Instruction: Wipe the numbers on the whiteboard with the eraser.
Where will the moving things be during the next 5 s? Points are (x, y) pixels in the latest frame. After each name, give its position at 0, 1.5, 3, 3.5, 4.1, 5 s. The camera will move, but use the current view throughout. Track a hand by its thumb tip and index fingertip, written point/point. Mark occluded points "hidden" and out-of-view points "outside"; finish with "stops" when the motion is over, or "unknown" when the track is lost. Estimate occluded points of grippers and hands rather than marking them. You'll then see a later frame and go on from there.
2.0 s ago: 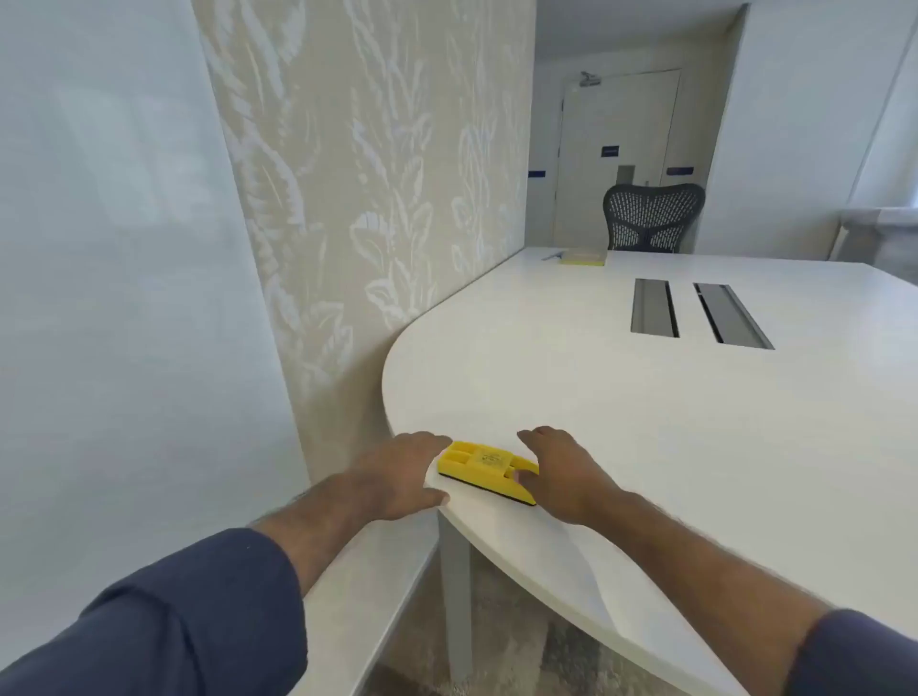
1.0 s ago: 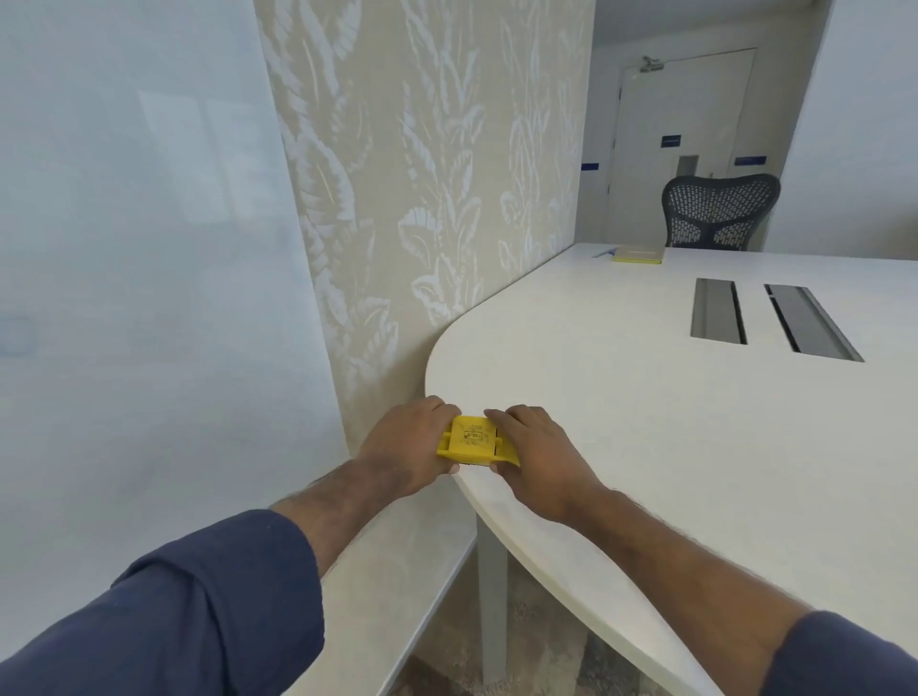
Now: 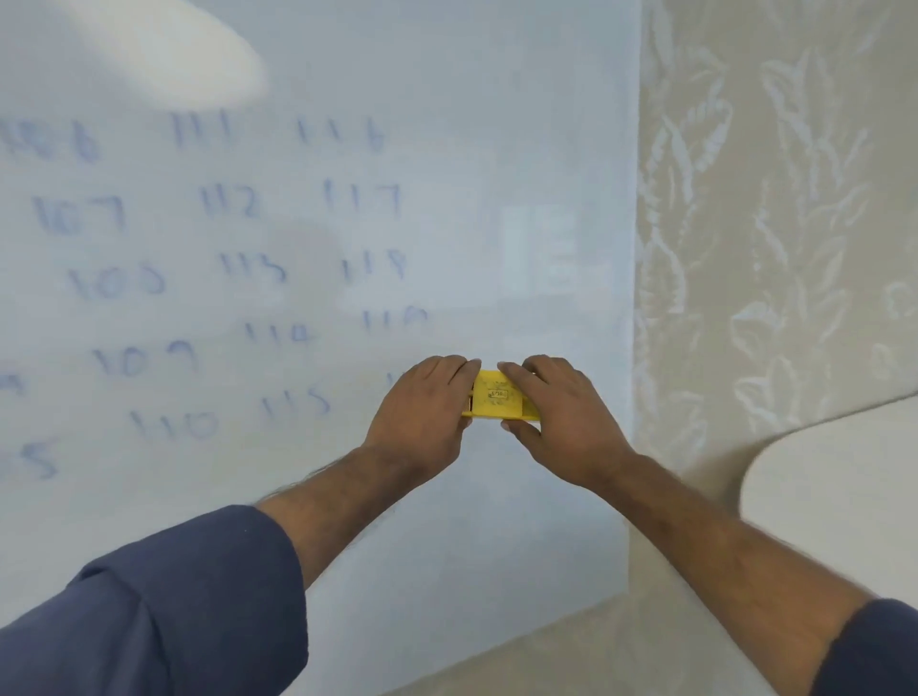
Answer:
yellow whiteboard eraser: (496, 396) outside outside outside outside outside
left hand: (464, 412)/(470, 359) outside outside outside outside outside
right hand: (508, 422)/(506, 367) outside outside outside outside outside

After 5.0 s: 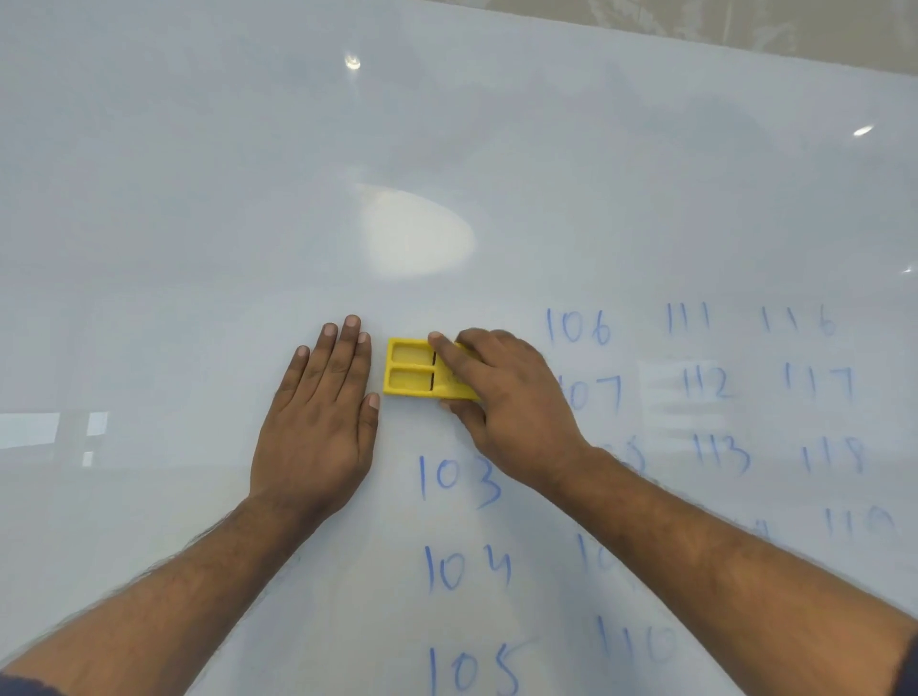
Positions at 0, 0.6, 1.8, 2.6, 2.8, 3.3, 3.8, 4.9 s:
yellow whiteboard eraser: (442, 370) (473, 358) (473, 516) (489, 539) (476, 481) (475, 579) (454, 583) (487, 660)
left hand: (363, 394)/(351, 334) (362, 410)/(350, 349) (358, 458)/(346, 395) (357, 495)/(344, 429) (356, 501)/(343, 435) (355, 512)/(341, 445) (357, 524)/(341, 456) (358, 564)/(337, 493)
right hand: (448, 397)/(442, 334) (478, 385)/(474, 323) (484, 527)/(464, 474) (502, 551)/(484, 497) (480, 499)/(477, 440) (495, 585)/(471, 530) (472, 600)/(451, 542) (507, 652)/(479, 605)

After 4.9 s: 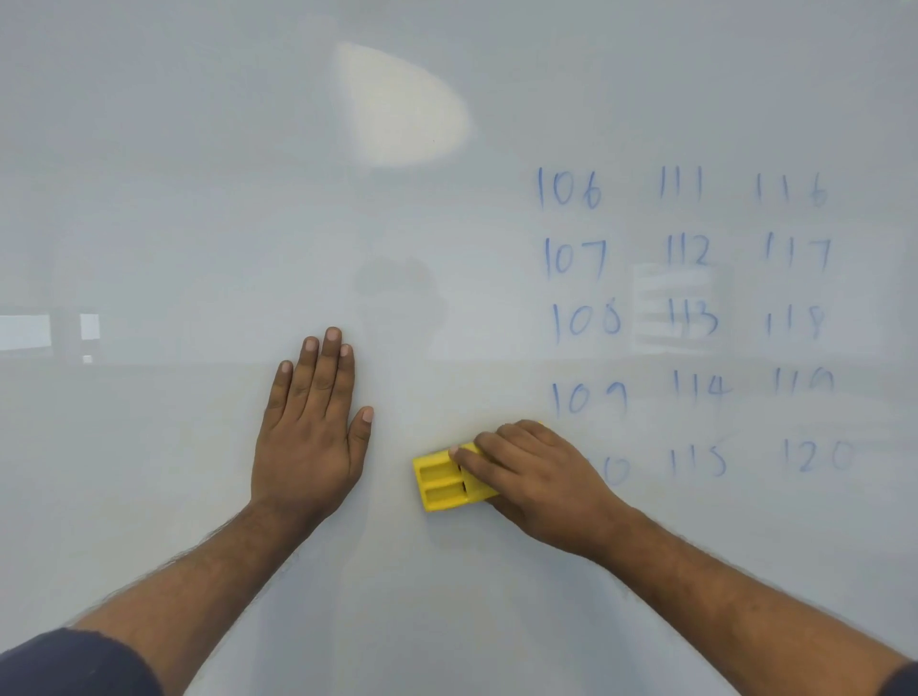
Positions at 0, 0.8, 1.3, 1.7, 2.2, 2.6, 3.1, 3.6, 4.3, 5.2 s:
yellow whiteboard eraser: (469, 475) (478, 495) (482, 517) (529, 510) (614, 325) (629, 176) (575, 138) (588, 211) (590, 244) (607, 273)
left hand: (357, 404)/(334, 345) (358, 426)/(333, 368) (359, 435)/(333, 376) (363, 441)/(336, 381) (439, 310)/(417, 243) (497, 211)/(474, 145) (502, 217)/(481, 151) (501, 217)/(480, 152) (496, 227)/(477, 163) (494, 276)/(474, 216)
right hand: (486, 470)/(463, 435) (493, 490)/(470, 460) (502, 525)/(475, 492) (534, 525)/(519, 481) (614, 348)/(620, 285) (625, 206)/(633, 135) (579, 162)/(577, 98) (599, 226)/(592, 168) (594, 266)/(588, 213) (614, 291)/(611, 239)

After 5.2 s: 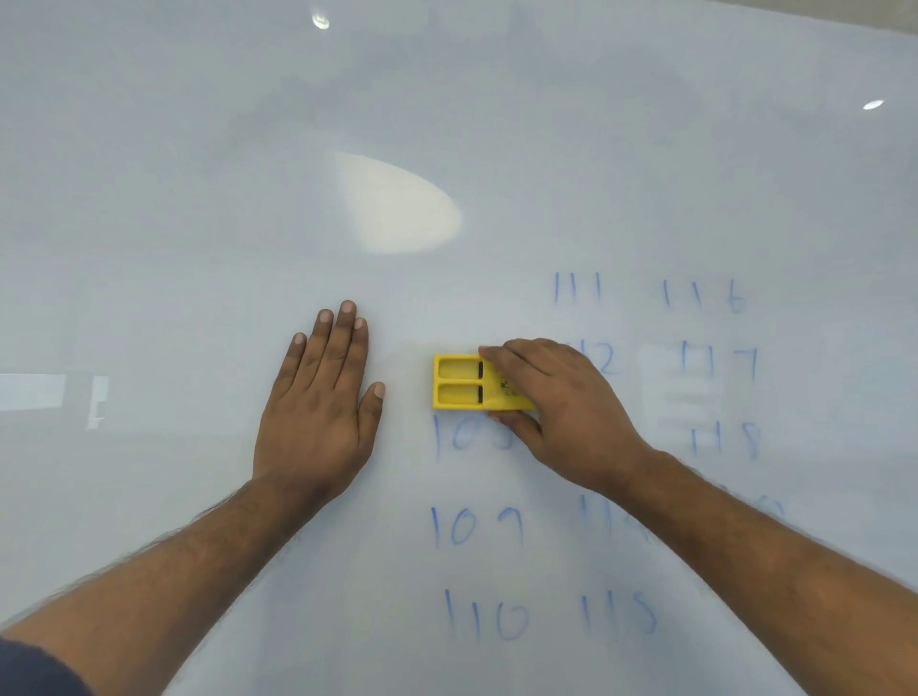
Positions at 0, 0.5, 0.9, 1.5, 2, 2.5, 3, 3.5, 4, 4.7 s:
yellow whiteboard eraser: (489, 383) (461, 375) (486, 448) (462, 487) (481, 433) (497, 567) (467, 560) (524, 619) (513, 675) (623, 515)
left hand: (368, 382)/(349, 319) (372, 411)/(352, 348) (373, 440)/(353, 378) (375, 460)/(356, 398) (374, 490)/(352, 427) (372, 517)/(351, 452) (374, 546)/(353, 481) (371, 550)/(352, 484) (373, 561)/(351, 493) (449, 455)/(428, 383)
right hand: (497, 403)/(493, 347) (468, 402)/(464, 342) (499, 468)/(483, 418) (475, 506)/(458, 455) (483, 460)/(479, 406) (517, 583)/(495, 531) (480, 585)/(468, 529) (539, 637)/(519, 584) (535, 695)/(502, 649) (625, 548)/(617, 478)

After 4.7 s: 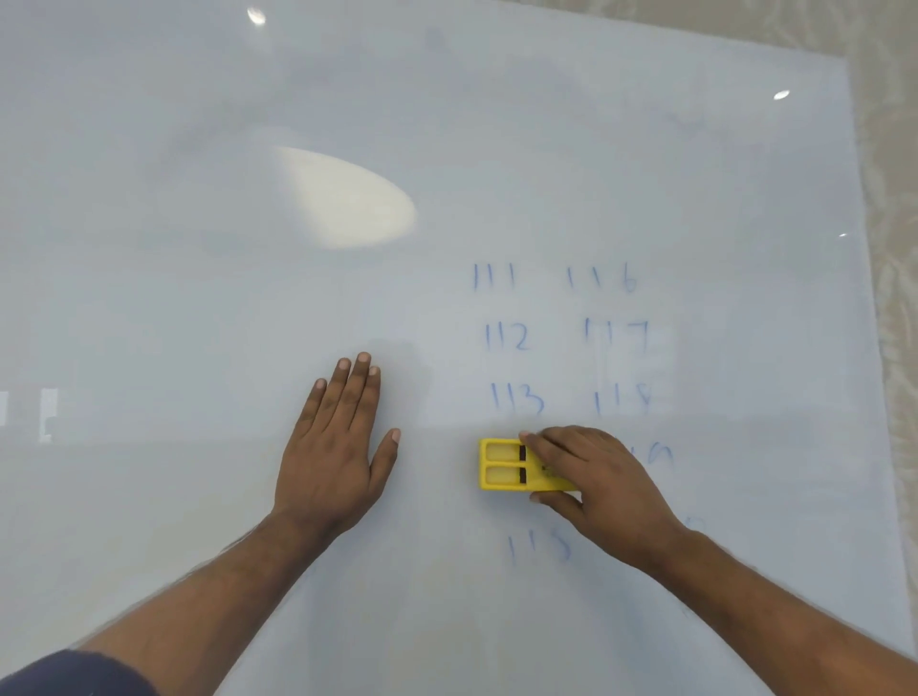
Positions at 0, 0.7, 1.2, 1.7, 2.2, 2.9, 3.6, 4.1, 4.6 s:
yellow whiteboard eraser: (531, 465) (523, 283) (493, 247) (497, 291) (496, 263) (507, 276) (506, 294) (520, 357) (512, 378)
left hand: (386, 427)/(365, 367) (439, 312)/(414, 256) (439, 321)/(418, 265) (435, 321)/(413, 267) (433, 322)/(411, 268) (431, 325)/(413, 275) (434, 347)/(413, 295) (432, 358)/(411, 307) (432, 374)/(410, 323)
right hand: (533, 491)/(526, 435) (526, 303)/(523, 245) (498, 268)/(494, 215) (509, 309)/(500, 259) (500, 285)/(498, 233) (510, 300)/(511, 250) (507, 319)/(514, 270) (528, 372)/(524, 324) (517, 398)/(514, 351)

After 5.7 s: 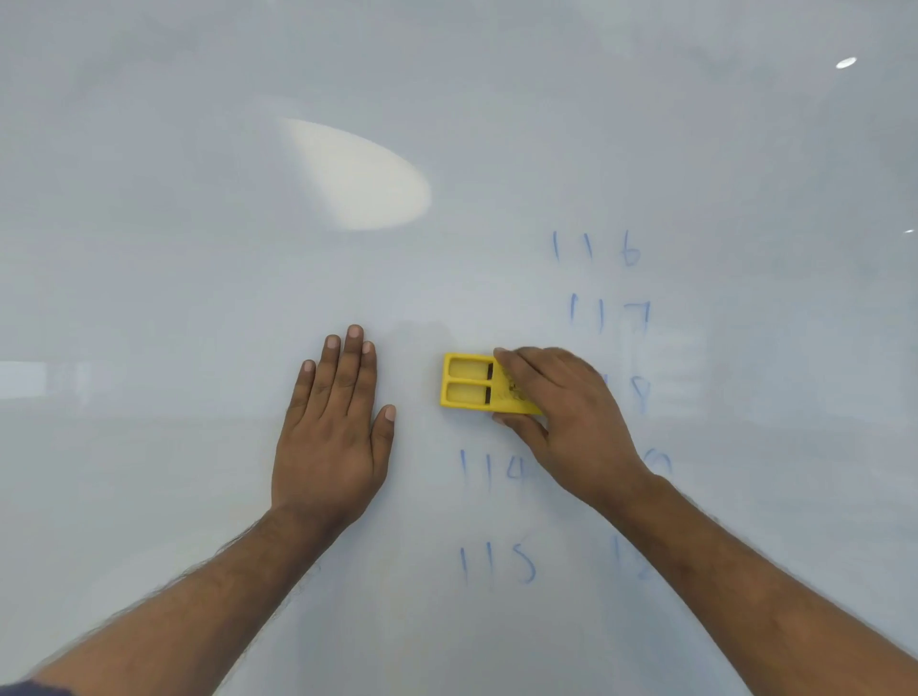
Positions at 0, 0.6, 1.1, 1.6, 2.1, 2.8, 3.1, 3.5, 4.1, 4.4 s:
yellow whiteboard eraser: (496, 386) (493, 489) (473, 474) (501, 476) (508, 597) (509, 603) (542, 669) (590, 551) (675, 302) (678, 259)
left hand: (378, 403)/(357, 344) (376, 434)/(356, 374) (379, 452)/(357, 392) (379, 465)/(359, 405) (379, 479)/(359, 416) (379, 510)/(358, 447) (380, 537)/(359, 468) (402, 509)/(378, 432) (490, 300)/(462, 227) (505, 290)/(477, 223)
right hand: (498, 406)/(501, 352) (503, 497)/(496, 448) (476, 492)/(477, 440) (503, 496)/(505, 446) (524, 609)/(505, 566) (525, 621)/(508, 574) (549, 692)/(529, 638) (597, 582)/(583, 511) (669, 328)/(686, 261) (672, 282)/(684, 220)

